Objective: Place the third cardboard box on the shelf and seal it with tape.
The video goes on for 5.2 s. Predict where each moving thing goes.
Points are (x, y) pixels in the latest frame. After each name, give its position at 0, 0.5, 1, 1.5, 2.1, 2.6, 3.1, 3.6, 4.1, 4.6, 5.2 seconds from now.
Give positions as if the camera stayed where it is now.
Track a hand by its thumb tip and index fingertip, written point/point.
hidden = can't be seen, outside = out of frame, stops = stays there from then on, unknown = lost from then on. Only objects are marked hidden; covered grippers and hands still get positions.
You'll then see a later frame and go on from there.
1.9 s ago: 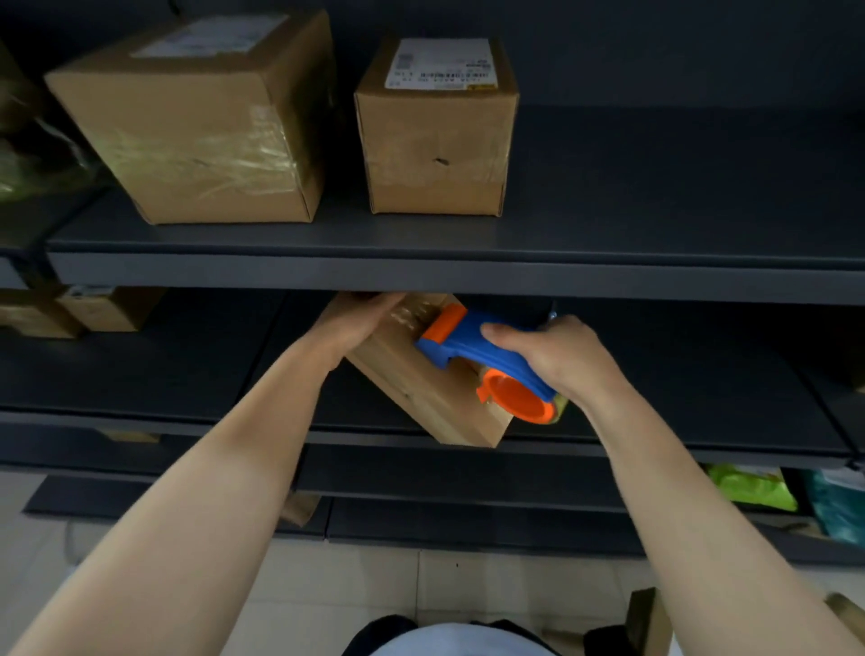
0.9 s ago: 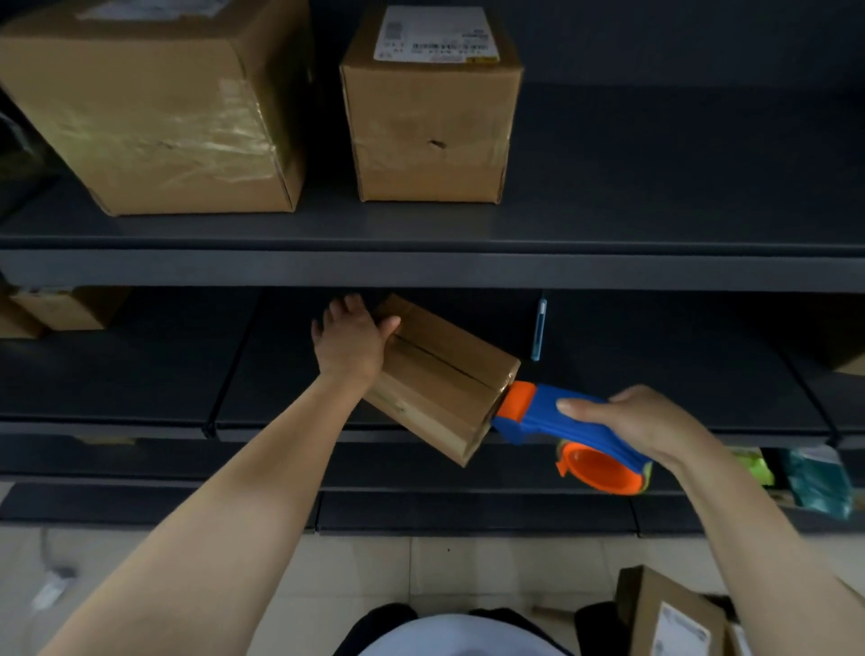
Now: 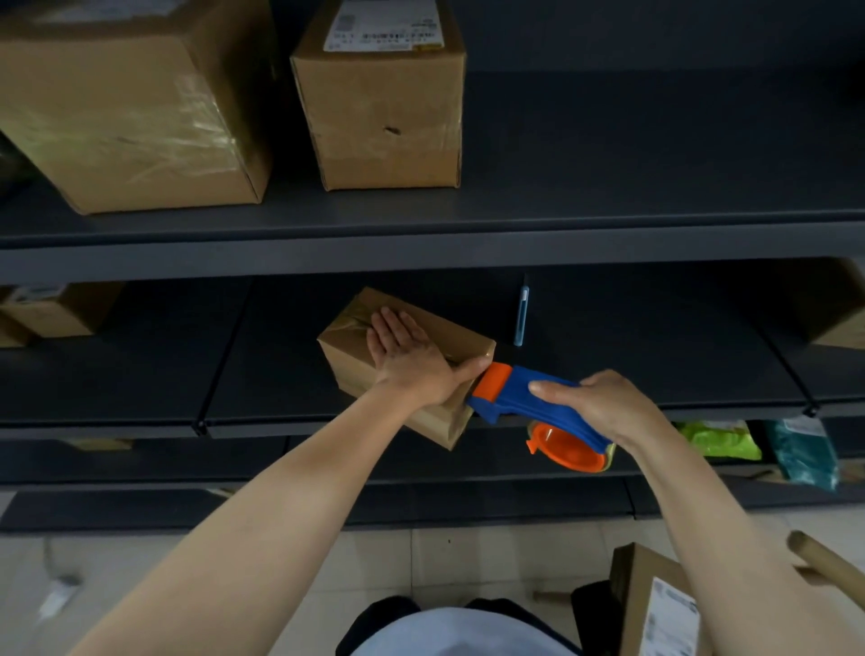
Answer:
taped cardboard box with label: (409, 367) (406, 365) (409, 360) (415, 359) (368, 347) (368, 347) (368, 356) (353, 378) (350, 388) (366, 372) (370, 368)
blue and orange tape dispenser: (543, 413) (563, 423) (576, 452) (540, 408) (463, 342) (474, 361) (473, 382) (366, 351) (376, 343) (524, 389) (547, 347)
left hand: (488, 359)/(397, 306) (490, 367)/(415, 316) (495, 372)/(414, 308) (466, 332)/(425, 329) (362, 277)/(349, 288) (356, 266)/(321, 255) (345, 272)/(313, 285) (278, 343)/(298, 355) (299, 318)/(291, 349) (307, 312)/(297, 342) (308, 311)/(303, 342)
right hand: (527, 381)/(557, 413) (554, 393)/(581, 434) (575, 438)/(603, 476) (533, 384)/(569, 420) (439, 297)/(494, 328) (460, 317)/(505, 363) (461, 345)/(492, 385) (338, 316)/(391, 332) (343, 311)/(389, 326) (496, 367)/(547, 383) (539, 339)/(562, 373)

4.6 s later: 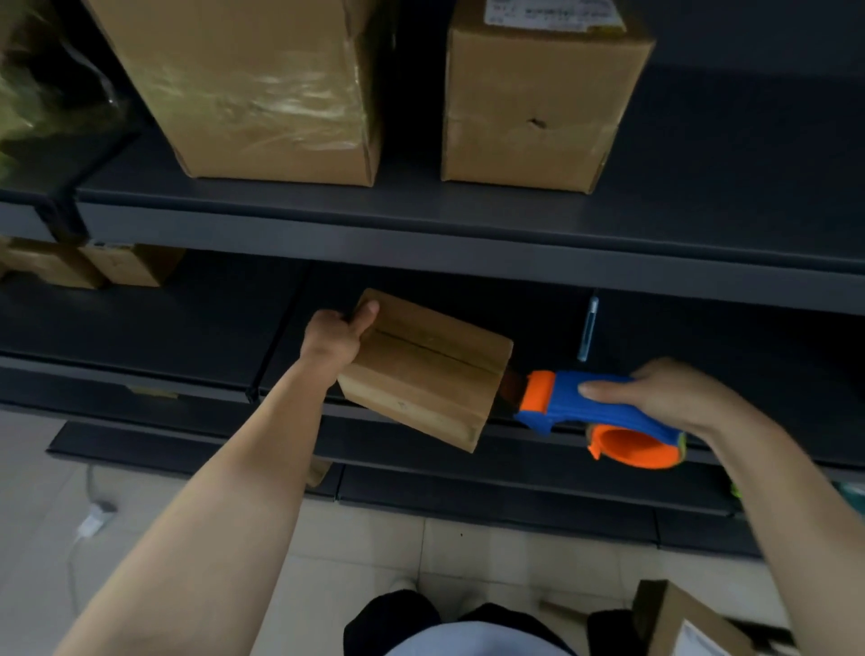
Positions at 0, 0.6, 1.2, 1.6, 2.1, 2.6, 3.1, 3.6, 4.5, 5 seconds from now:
taped cardboard box with label: (426, 368) (430, 363) (428, 364) (428, 362) (434, 362) (433, 358) (434, 356) (446, 357) (436, 346) (446, 348)
blue and orange tape dispenser: (601, 417) (626, 373) (658, 388) stops
left hand: (375, 298)/(359, 326) (378, 297)/(365, 327) (380, 300)/(361, 327) (398, 318)/(374, 338) (434, 333)/(342, 307) (390, 308)/(365, 339) (380, 303)/(363, 335) (386, 344)/(383, 336) (465, 439)/(401, 371) (454, 450)/(403, 380)
right hand: (574, 389)/(627, 414) (619, 364)/(637, 403) (461, 328)/(507, 345) (471, 332)/(494, 340) (455, 332)/(503, 342) (489, 328)/(496, 336) (491, 337)/(493, 335) (523, 341)/(522, 346) (473, 413)/(488, 366) (470, 432)/(489, 382)

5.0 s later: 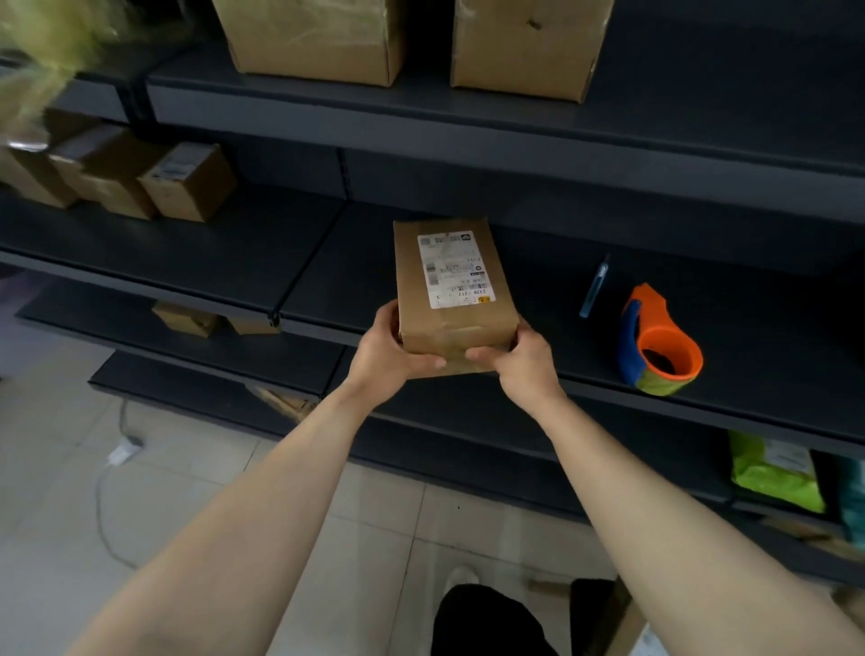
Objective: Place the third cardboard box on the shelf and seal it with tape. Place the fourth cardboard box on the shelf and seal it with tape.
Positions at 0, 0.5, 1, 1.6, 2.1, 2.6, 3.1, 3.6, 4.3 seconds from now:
taped cardboard box with label: (454, 293) (434, 324) (697, 232) outside (779, 12) (794, 30) stops
oblong cardboard box with label: (630, 628) (630, 628) (630, 628) (630, 628) (630, 628) (630, 628) (630, 628) (630, 628) (662, 644)
left hand: (447, 363)/(408, 302) (389, 442)/(344, 328) (537, 570)/(449, 214) (861, 35)/outside (779, 52)/outside outside outside outside/(764, 627) (691, 604)/(682, 564)
right hand: (465, 351)/(487, 313) (425, 428)/(476, 361) (714, 593)/outside outside (830, 27)/outside outside outside outside outside

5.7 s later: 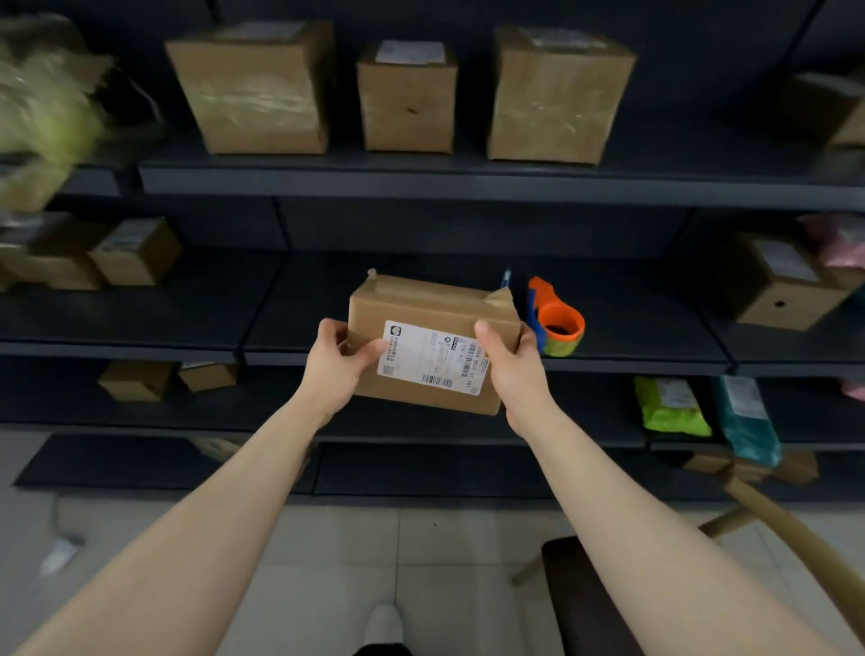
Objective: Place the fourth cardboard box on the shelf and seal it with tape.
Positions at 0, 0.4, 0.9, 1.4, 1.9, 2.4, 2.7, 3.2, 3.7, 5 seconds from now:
oblong cardboard box with label: (432, 344) (396, 315) (388, 304) (390, 299) (392, 301) (392, 301) (391, 300) (393, 300) (398, 296) (419, 293)
left hand: (386, 337)/(357, 327) (359, 327)/(336, 313) (353, 293)/(327, 301) (365, 280)/(334, 286) (389, 292)/(380, 274) (388, 290)/(379, 272) (420, 297)/(383, 271) (428, 296)/(382, 274) (433, 297)/(395, 270) (427, 306)/(388, 267)
right hand: (478, 323)/(501, 317) (425, 299)/(459, 291) (414, 305)/(443, 291) (454, 247)/(454, 252) (443, 263)/(443, 281) (421, 290)/(442, 282) (428, 285)/(439, 287) (432, 294)/(436, 291) (427, 295)/(442, 282) (475, 281)/(481, 290)

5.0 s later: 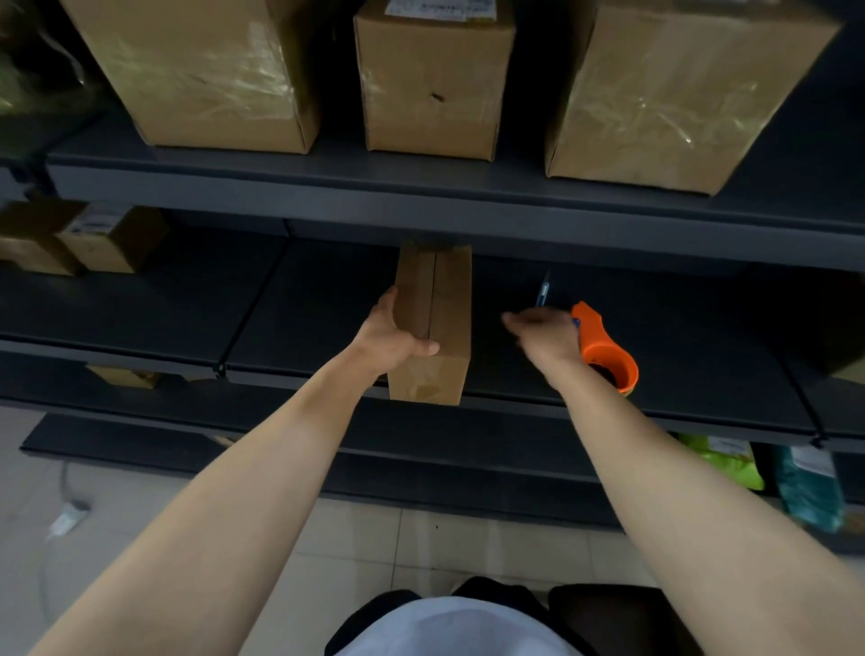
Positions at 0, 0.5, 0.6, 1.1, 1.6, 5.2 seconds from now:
blue and orange tape dispenser: (604, 352) (609, 356) (604, 349) (540, 338) (494, 329) (604, 305)
oblong cardboard box with label: (432, 323) (443, 320) (446, 321) (445, 339) (429, 333) (469, 320)
left hand: (440, 347)/(396, 286) (426, 335)/(402, 286) (419, 333)/(407, 289) (390, 318)/(434, 298) (394, 275)/(407, 273) (412, 279)/(400, 305)
right hand: (504, 314)/(510, 322) (589, 382)/(602, 383) (600, 376)/(600, 369) (566, 360)/(562, 356) (538, 342)/(525, 342) (573, 287)/(577, 272)

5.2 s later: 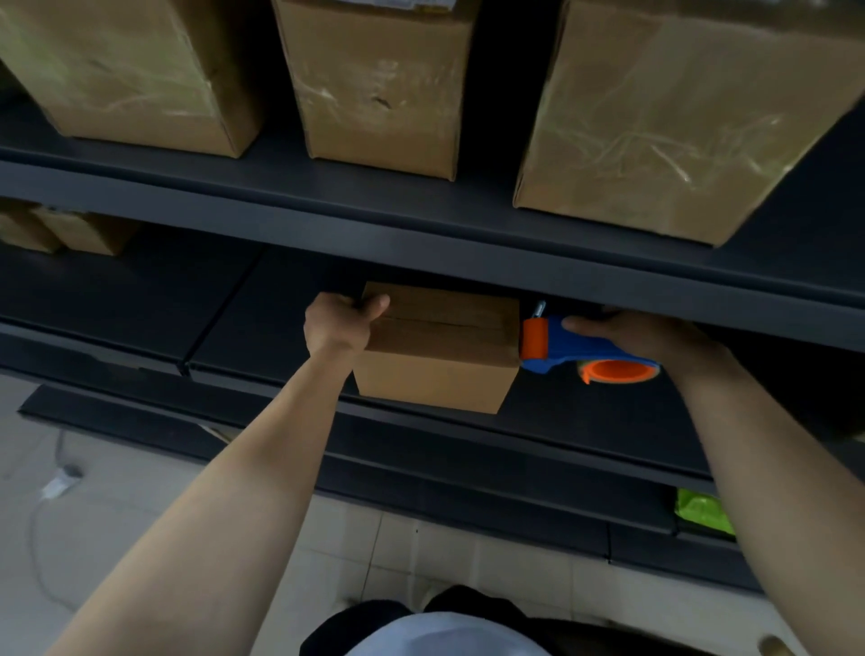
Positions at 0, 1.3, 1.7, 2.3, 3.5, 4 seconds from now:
blue and orange tape dispenser: (589, 348) (588, 374) (556, 376) (606, 359) (619, 354) (595, 365)
oblong cardboard box with label: (439, 346) (435, 360) (414, 376) (414, 376) (438, 354) (439, 352)
left hand: (385, 294)/(369, 321) (369, 275)/(352, 276) (483, 340)/(488, 360) (400, 304)/(416, 316) (389, 299)/(367, 309) (391, 303)/(368, 305)
right hand: (560, 321)/(570, 301) (603, 354)/(649, 406) (563, 352)/(597, 394) (606, 332)/(627, 339) (604, 324)/(616, 319) (581, 336)/(600, 353)

